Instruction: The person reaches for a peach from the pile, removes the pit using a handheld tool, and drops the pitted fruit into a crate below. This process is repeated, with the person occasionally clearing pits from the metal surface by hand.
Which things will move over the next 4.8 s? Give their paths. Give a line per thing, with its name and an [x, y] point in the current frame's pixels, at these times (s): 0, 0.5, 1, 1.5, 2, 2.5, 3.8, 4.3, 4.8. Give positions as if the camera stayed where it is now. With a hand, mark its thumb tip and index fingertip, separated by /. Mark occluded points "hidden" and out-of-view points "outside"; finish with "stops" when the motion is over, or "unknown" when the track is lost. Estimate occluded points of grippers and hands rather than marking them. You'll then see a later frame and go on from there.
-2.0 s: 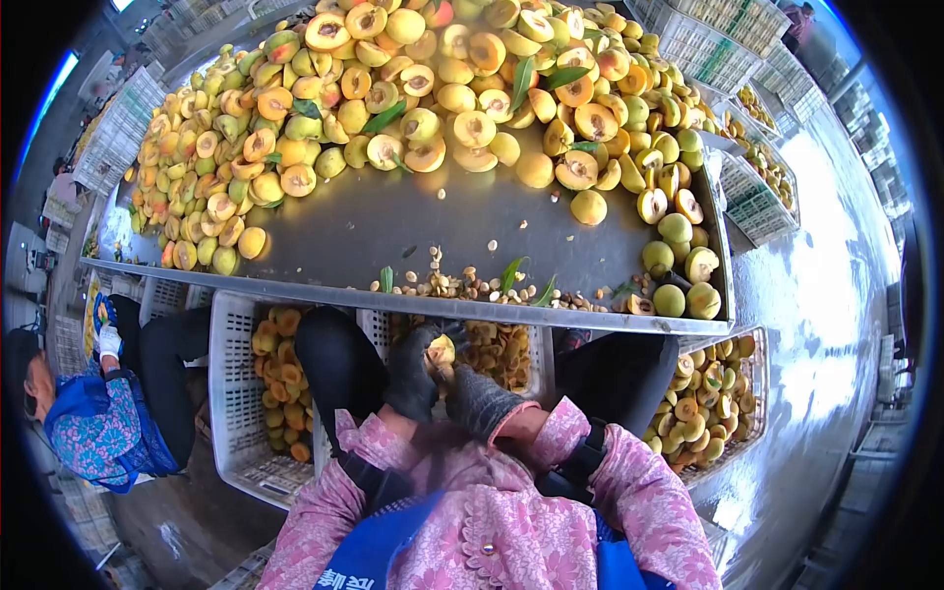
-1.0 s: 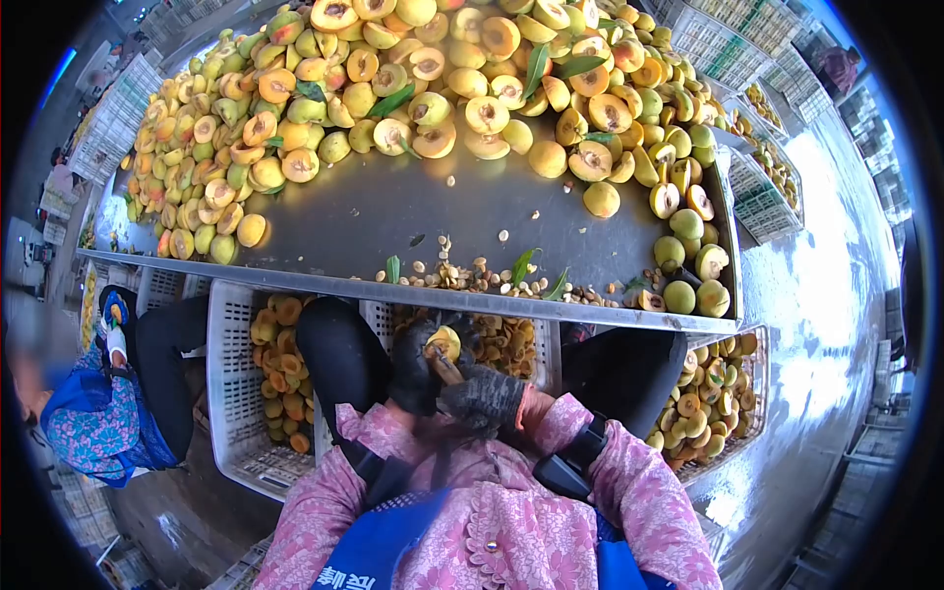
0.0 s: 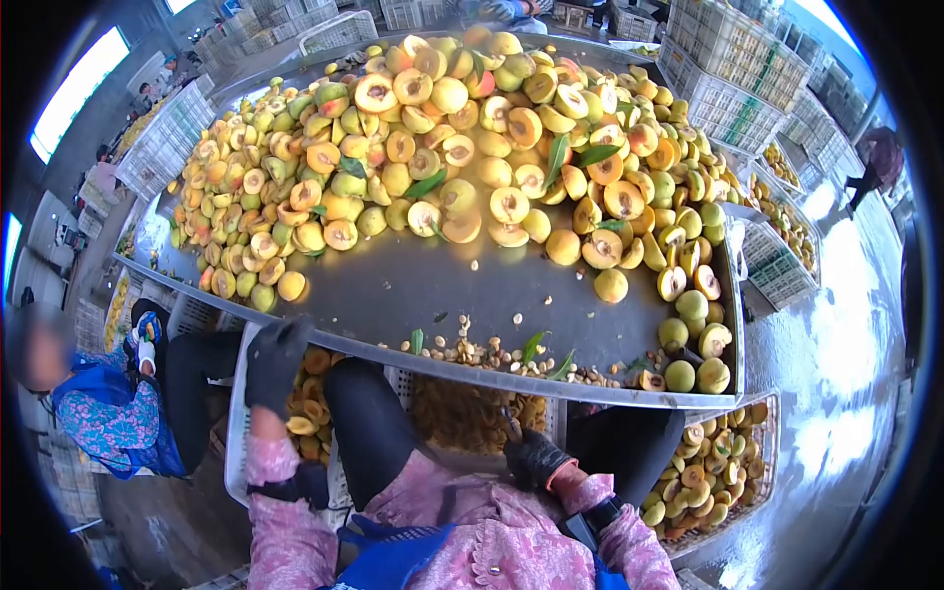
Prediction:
wooden-handled pitting tool: [512, 426] [512, 434] [525, 363] [513, 375] [490, 415] [487, 411] [464, 430] [460, 428] [457, 427]
pale yellow peach half: [423, 218] [438, 234] [477, 369] [480, 413] [453, 409] stops
left hand: [308, 333]/[297, 326] [445, 233]/[431, 219] [480, 375]/[487, 356] [491, 406]/[493, 380] [456, 385]/[477, 360] [458, 396]/[478, 362] [460, 405]/[459, 391] [453, 404]/[456, 394] [448, 400]/[458, 395]
right hand: [506, 457]/[507, 457] [505, 461]/[509, 456] [500, 386]/[501, 378] [486, 406]/[491, 395] [489, 449]/[487, 428] [482, 452]/[480, 416] [460, 460]/[459, 449] [455, 455]/[459, 442] [455, 463]/[451, 457]

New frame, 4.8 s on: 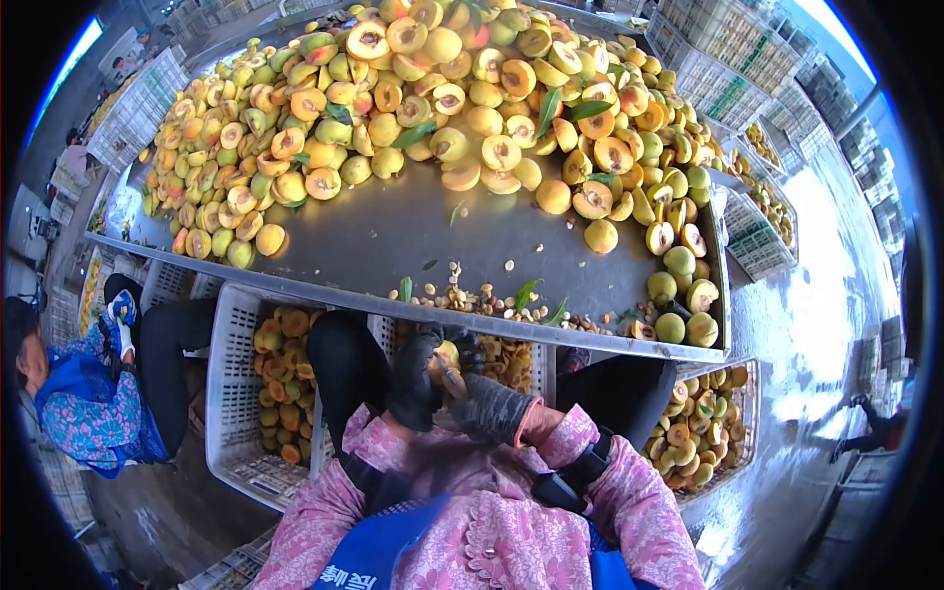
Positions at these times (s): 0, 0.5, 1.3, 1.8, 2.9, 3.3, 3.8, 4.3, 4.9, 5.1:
wooden-handled pitting tool: [451, 379] [445, 381] hidden hidden [506, 360] [493, 367] [485, 372] [485, 395] [474, 397] [467, 395]
orange-yellow peach half: [460, 174] [460, 174] [460, 174] [484, 184] [471, 354] [472, 366] [472, 376] [468, 382] [473, 375] [469, 360]
left hand: [442, 349]/[451, 345] [426, 334]/[448, 337] [325, 249]/[321, 245] [491, 175]/[467, 158] [490, 344]/[492, 318] [487, 356]/[491, 342] [490, 365]/[492, 341] [475, 385]/[483, 355] [473, 377]/[477, 349] [464, 358]/[456, 333]
right hand: [451, 418]/[446, 411] [444, 404]/[438, 401] [500, 428]/[490, 415] [517, 406]/[505, 394] [506, 403]/[500, 375] [496, 406]/[494, 369] [483, 409]/[475, 384] [485, 433]/[486, 410] [474, 442]/[455, 416] [481, 425]/[458, 425]

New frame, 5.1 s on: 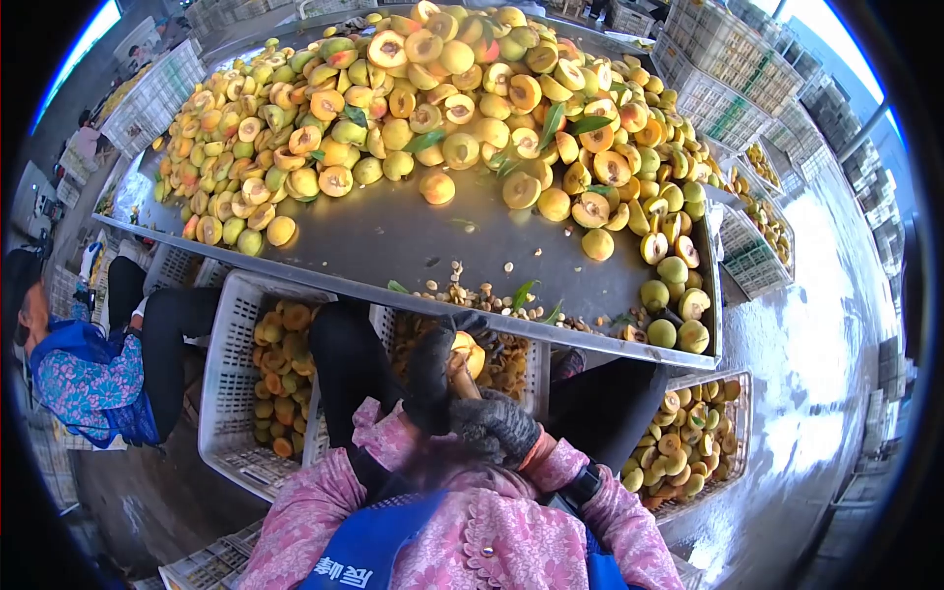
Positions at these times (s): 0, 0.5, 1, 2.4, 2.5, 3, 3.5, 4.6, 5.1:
wooden-handled pitting tool: [463, 381] [493, 383] [511, 374] [507, 352] [511, 350] [493, 355] [485, 355] [462, 377] [458, 379]
orange-yellow peach half: [466, 354] [303, 339] hidden hidden hidden hidden hidden hidden hidden
red-blushed peach half: [437, 187] [437, 187] [446, 186] [477, 348] [480, 349] [467, 347] [470, 347] [457, 357] [456, 357]
left hand: [461, 352]/[455, 328] [302, 317]/[301, 304] [463, 172]/[428, 168] [487, 333]/[506, 307] [483, 339]/[503, 315] [480, 337]/[476, 304] [456, 326]/[484, 325] [460, 345]/[468, 336] [457, 335]/[470, 339]
right hand: [475, 410]/[454, 410] [487, 421]/[487, 415] [500, 406]/[498, 401] [489, 378]/[497, 346] [491, 380]/[498, 346] [487, 391]/[486, 354] [474, 390]/[463, 372] [463, 411]/[452, 402] [459, 415]/[445, 403]

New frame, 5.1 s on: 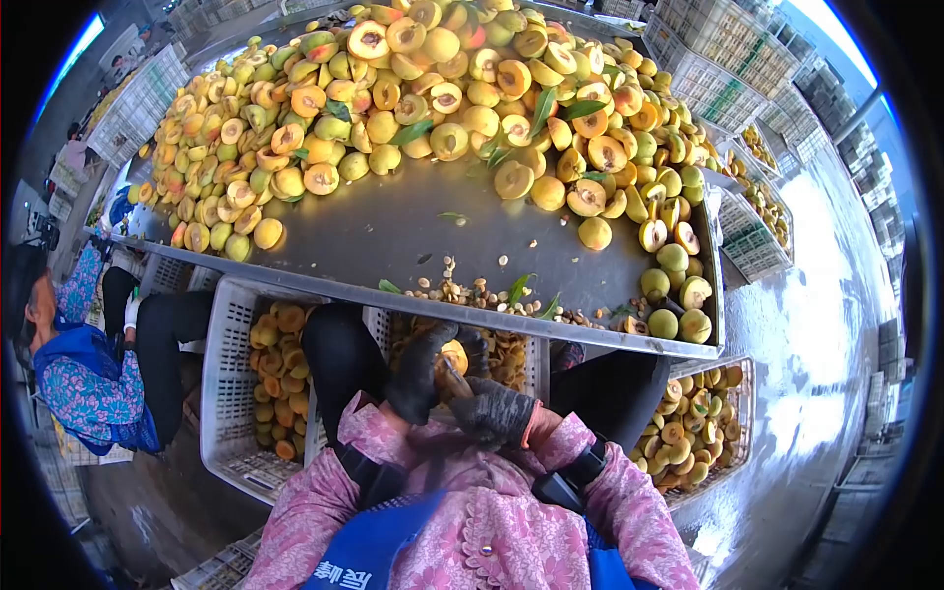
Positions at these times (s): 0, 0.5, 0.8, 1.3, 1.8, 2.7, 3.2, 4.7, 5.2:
wooden-handled pitting tool: [454, 381] [480, 380] [485, 376] [513, 387] [527, 353] [492, 349] [481, 368] [454, 379] [449, 380]
red-blushed peach half: [451, 357] [354, 350] hidden hidden hidden hidden hidden hidden hidden
yellow peach half: [513, 180] [513, 180] [513, 180] [530, 182] [470, 283] [478, 341] [471, 354] [455, 351] [454, 359]
left hand: [451, 336]/[466, 337] [355, 328]/[359, 315] [361, 245]/[360, 234] [546, 175]/[525, 163] [454, 241]/[498, 244] [487, 337]/[485, 315] [475, 360]/[477, 329] [448, 331]/[457, 328] [446, 338]/[461, 337]
right hand: [457, 417]/[442, 406] [476, 415]/[470, 409] [491, 409]/[487, 407] [514, 408]/[504, 399] [530, 390]/[519, 368] [480, 397]/[484, 333] [484, 400]/[477, 388] [445, 409]/[438, 396] [452, 422]/[440, 405]

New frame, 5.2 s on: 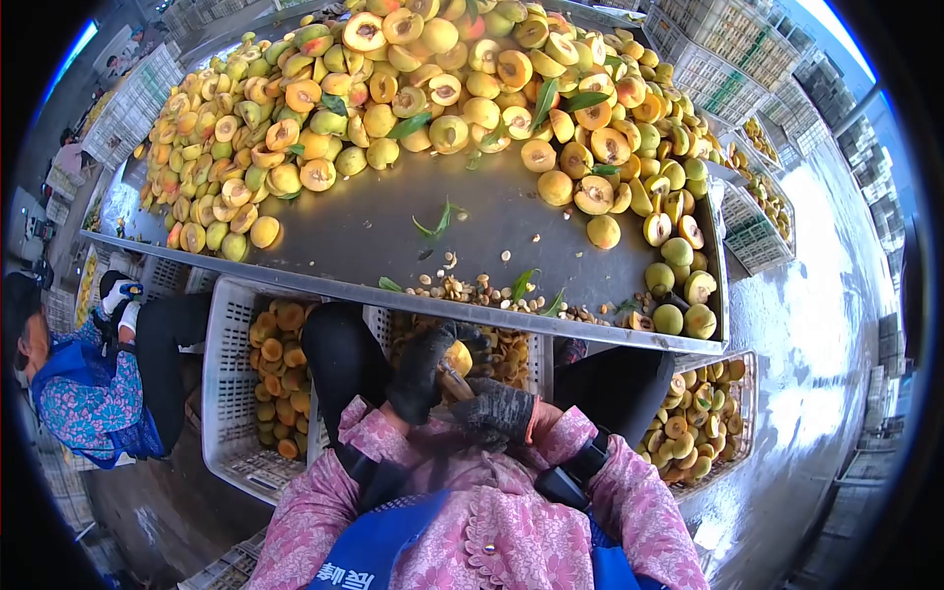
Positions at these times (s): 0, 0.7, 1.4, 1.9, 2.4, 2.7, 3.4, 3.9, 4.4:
wooden-handled pitting tool: [453, 381] [488, 350] [472, 366] [488, 359] [507, 350] [528, 322] [512, 365] [496, 357] [480, 367]
yellow peach half: [457, 358] [448, 363] [270, 347] hidden hidden hidden hidden hidden hidden
yellow peach half: [448, 133] [448, 133] [448, 133] [448, 178] [449, 245] [490, 307] [467, 341] [475, 352] [470, 348]
left hand: [449, 337]/[464, 336] [455, 359]/[453, 325] [274, 297]/[270, 286] [488, 126]/[457, 112] [451, 224]/[475, 212] [479, 289]/[502, 264] [479, 337]/[481, 301] [477, 343]/[491, 315] [453, 329]/[485, 318]
right hand: [457, 423]/[444, 406] [463, 390]/[476, 352] [478, 387]/[478, 371] [488, 388]/[482, 362] [508, 390]/[494, 354] [508, 357]/[508, 328] [515, 407]/[506, 385] [491, 399]/[485, 358] [473, 403]/[466, 383]

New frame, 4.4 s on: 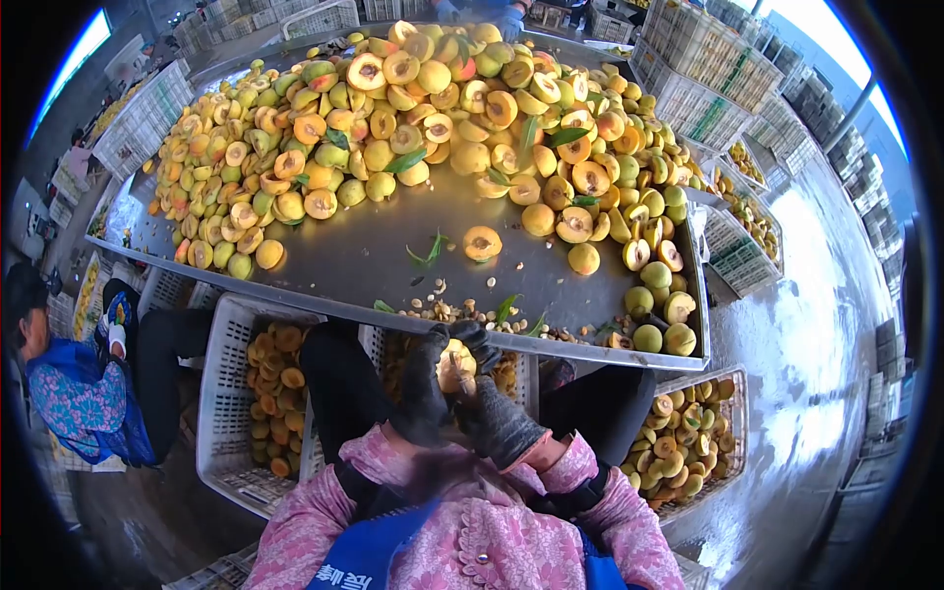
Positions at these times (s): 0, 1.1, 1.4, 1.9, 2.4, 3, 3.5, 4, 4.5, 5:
wooden-handled pitting tool: [465, 381] [452, 393] [450, 391] [458, 392] [491, 399] [496, 391] [488, 384] [479, 377] [467, 403] [478, 392]
orange-fleshed peach half: [481, 243] [481, 243] [481, 243] [481, 243] [492, 246] [441, 325] [453, 356] [464, 368] [470, 378] [468, 374]
left hand: [440, 344]/[469, 335] [433, 348]/[459, 344] [441, 351]/[459, 340] [285, 322]/[281, 316] [482, 246]/[488, 229] [428, 316]/[451, 294] [448, 338]/[472, 330] [471, 367]/[472, 342] [468, 379]/[475, 352] [464, 363]/[483, 349]
right hand: [458, 414]/[452, 395] [452, 413]/[449, 425] [453, 414]/[445, 421] [467, 421]/[467, 412] [499, 422]/[498, 414] [492, 423]/[482, 409] [480, 410]/[483, 403] [464, 407]/[462, 382] [464, 428]/[455, 416] [473, 422]/[468, 398]

